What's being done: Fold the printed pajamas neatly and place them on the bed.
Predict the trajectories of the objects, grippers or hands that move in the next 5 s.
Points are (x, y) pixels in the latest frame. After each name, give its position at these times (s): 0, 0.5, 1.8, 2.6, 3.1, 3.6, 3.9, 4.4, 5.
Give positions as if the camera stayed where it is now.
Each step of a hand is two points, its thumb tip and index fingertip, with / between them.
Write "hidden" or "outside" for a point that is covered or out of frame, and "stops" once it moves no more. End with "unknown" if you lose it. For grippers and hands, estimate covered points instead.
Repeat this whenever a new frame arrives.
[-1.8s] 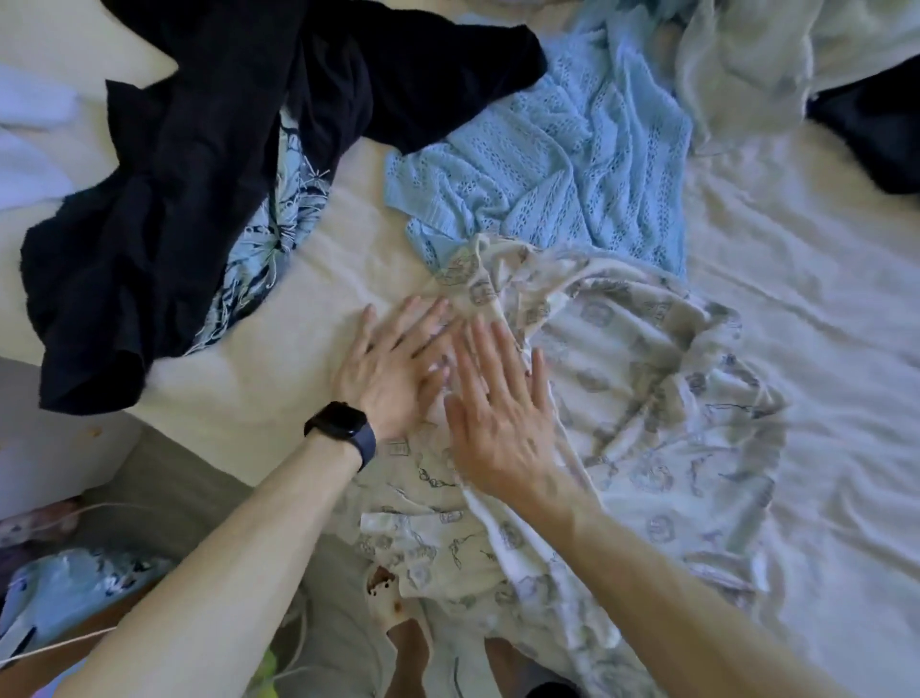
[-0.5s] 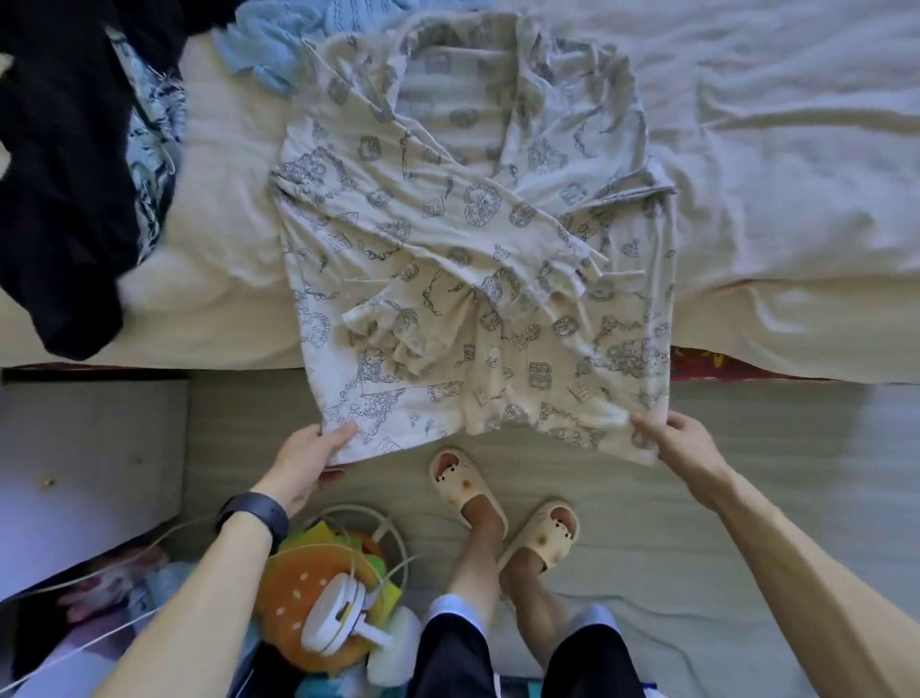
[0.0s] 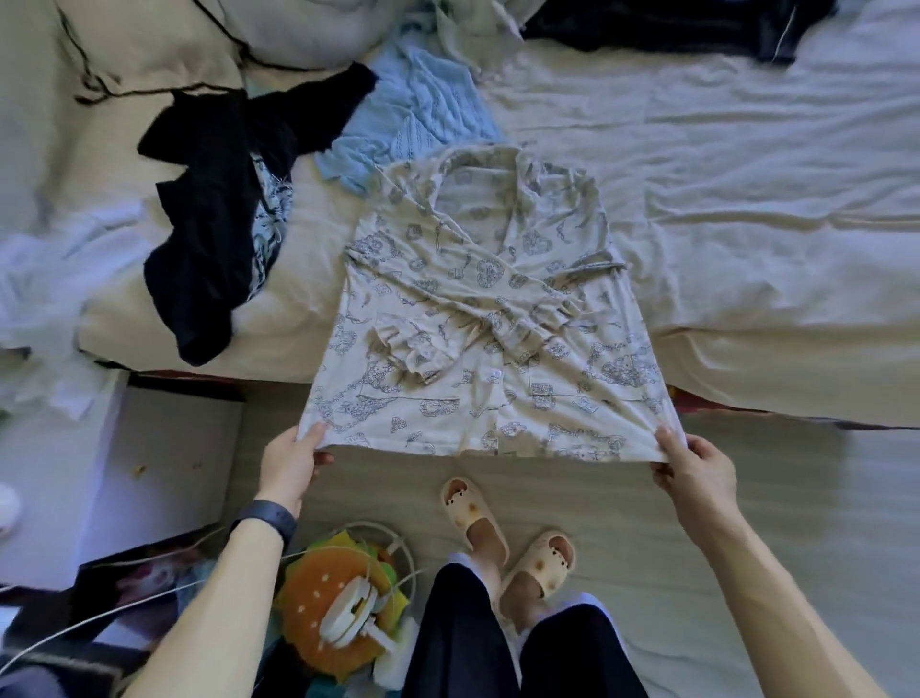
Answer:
white printed pajama top: (489, 309) (480, 244) (491, 203) (494, 208) (489, 208) (492, 203) (492, 197) (486, 211) (504, 175)
left hand: (321, 423)/(327, 425) (316, 262)/(326, 254) (494, 140)/(491, 133) (475, 131)/(467, 146) (474, 131)/(455, 152) (466, 130)/(447, 147) (470, 128)/(460, 133) (568, 147)/(555, 152) (607, 183)/(614, 157)
right hand: (659, 430)/(656, 442) (667, 263)/(659, 251) (538, 129)/(540, 129) (536, 141)/(545, 144) (556, 153)/(555, 157) (548, 144)/(557, 161) (553, 131)/(557, 136) (594, 153)/(598, 164) (598, 219)/(617, 234)

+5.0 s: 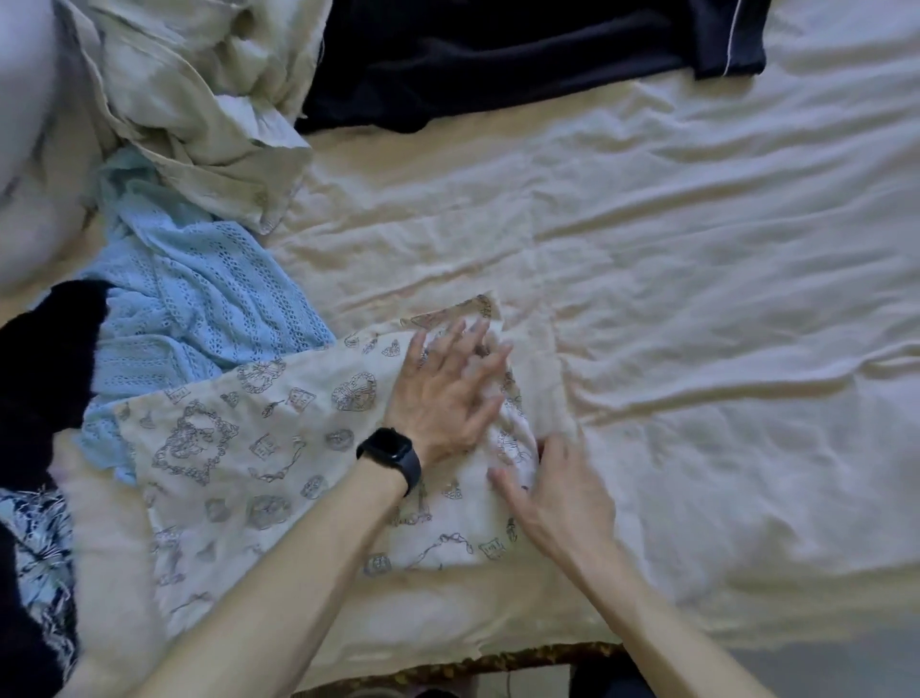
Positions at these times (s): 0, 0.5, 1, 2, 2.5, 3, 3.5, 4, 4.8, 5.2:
white printed pajama top: (331, 453) (342, 458) (319, 467) (203, 529) (172, 510) (215, 499) (229, 516) (416, 506) (452, 489) (461, 493)
left hand: (498, 394)/(500, 338) (560, 561)/(524, 505) (419, 494)/(431, 493) (154, 617)/(168, 629) (153, 627)/(152, 610) (178, 421)/(175, 410) (289, 392)/(264, 394) (471, 376)/(461, 370) (548, 437)/(572, 398) (394, 552)/(340, 530)
right hand: (498, 464)/(535, 461) (553, 409)/(558, 430) (500, 382)/(507, 408) (141, 472)/(120, 399) (76, 556)/(85, 506) (248, 524)/(279, 467) (281, 573)/(315, 560) (485, 582)/(509, 574) (518, 593)/(543, 535) (539, 605)/(557, 585)

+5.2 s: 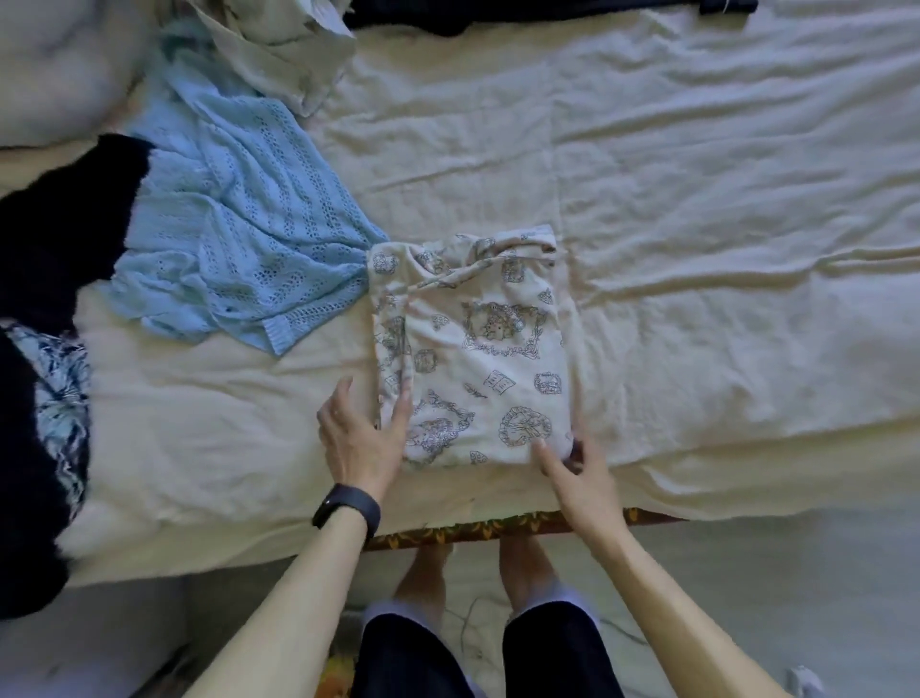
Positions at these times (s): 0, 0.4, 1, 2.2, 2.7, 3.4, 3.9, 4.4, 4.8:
white printed pajama top: (471, 348) (465, 357) (462, 477) (474, 372) (470, 384) (463, 382) (507, 368) hidden hidden
left hand: (408, 396)/(356, 383) (397, 436)/(390, 449) (366, 550)/(380, 540) (458, 369)/(437, 323) (470, 403)/(459, 337) (402, 364)/(393, 372) (410, 328)/(417, 314) unknown
right hand: (535, 437)/(549, 432) (537, 438)/(534, 439) (554, 567)/(570, 523) (572, 335)/(579, 330) (497, 375)/(508, 337) (524, 360)/(526, 345) (602, 367)/(609, 340) unknown

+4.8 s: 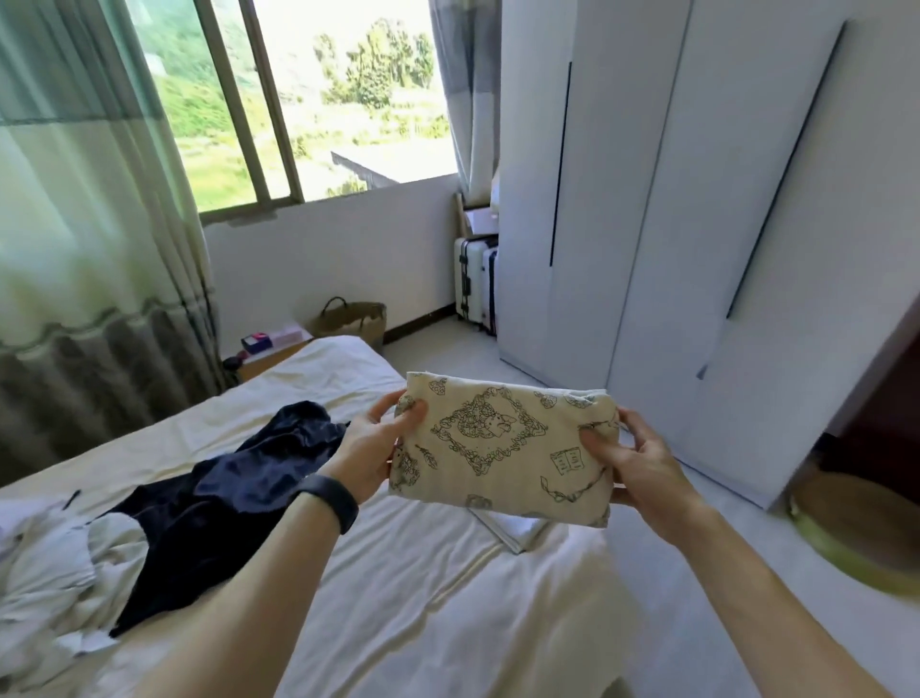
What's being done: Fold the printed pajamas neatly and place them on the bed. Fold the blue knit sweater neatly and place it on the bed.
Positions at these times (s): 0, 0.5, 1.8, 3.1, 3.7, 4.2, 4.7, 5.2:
white printed pajama top: (503, 448) (531, 403) (476, 545) (489, 568) (499, 506) (502, 471) stops
left hand: (430, 408)/(420, 395) (457, 340)/(456, 334) (479, 447)/(481, 445) (498, 489)/(505, 474) (469, 449)/(467, 437) (269, 552)/(255, 528) outside unknown
right hand: (581, 431)/(586, 411) (580, 361)/(587, 352) (529, 494)/(540, 497) (502, 501)/(511, 489) (518, 462)/(513, 459) (340, 465)/(320, 453) outside outside

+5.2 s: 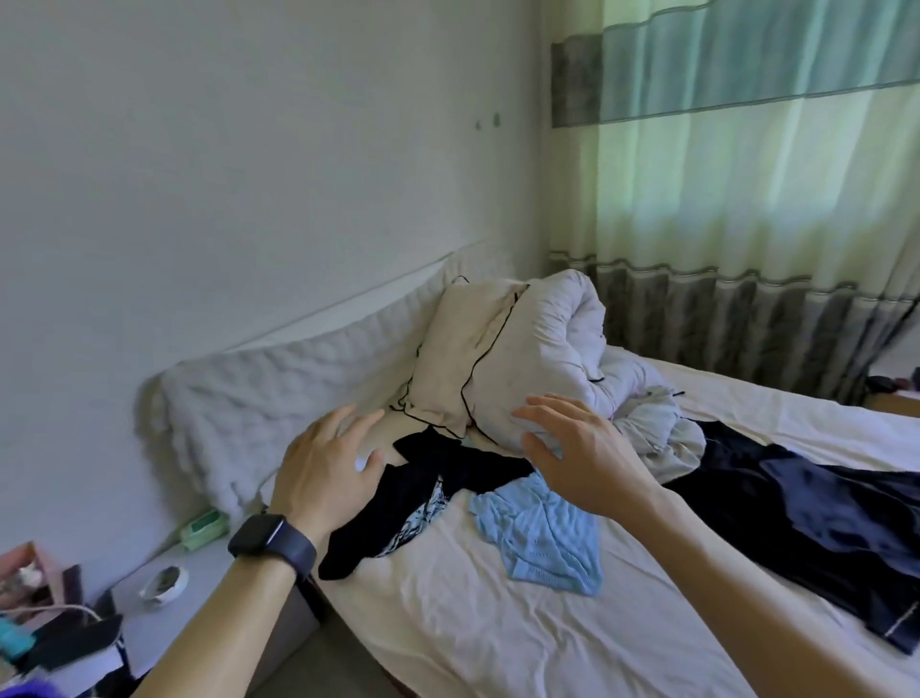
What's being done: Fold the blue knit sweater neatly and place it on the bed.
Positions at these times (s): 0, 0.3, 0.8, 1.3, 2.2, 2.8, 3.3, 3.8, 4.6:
light blue knit sweater: (543, 533) (543, 533) (543, 533) (543, 533) (506, 446) (552, 392) (606, 387) (586, 346) (529, 333)
left hand: (375, 446)/(376, 408) (339, 414)/(349, 386) (371, 445)/(383, 431) (405, 527)/(419, 520) (437, 471)/(449, 460) (475, 297)/(465, 302) (494, 267)/(497, 260) (496, 240)/(484, 252) (513, 207)/(502, 220)
right hand: (527, 433)/(513, 410) (467, 402)/(461, 383) (482, 500)/(485, 488) (481, 557)/(491, 559) (503, 410)/(493, 402) (582, 268)/(574, 260) (579, 248)/(564, 244) (643, 241)/(632, 239) (512, 179)/(505, 174)

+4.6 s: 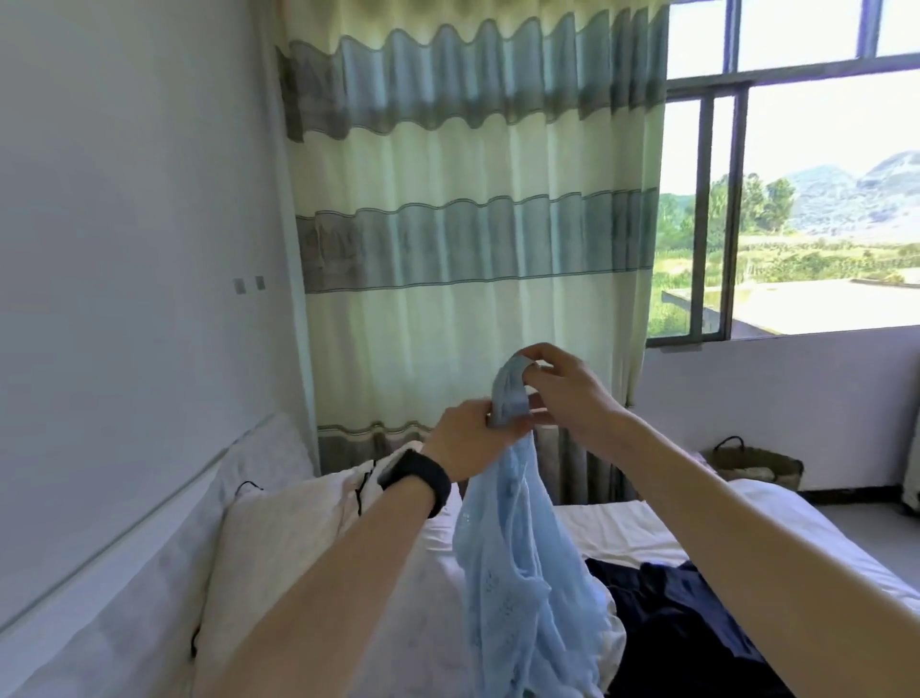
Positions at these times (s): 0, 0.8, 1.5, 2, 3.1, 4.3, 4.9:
light blue knit sweater: (520, 576) (463, 554) (456, 588) (502, 655) outside outside outside
left hand: (537, 414)/(513, 432) (443, 407)/(440, 425) (398, 390)/(385, 416) (346, 477)/(330, 487) outside outside outside
right hand: (527, 375)/(509, 368) (512, 436)/(518, 433) (473, 458)/(495, 471) (609, 416)/(620, 437) outside outside outside

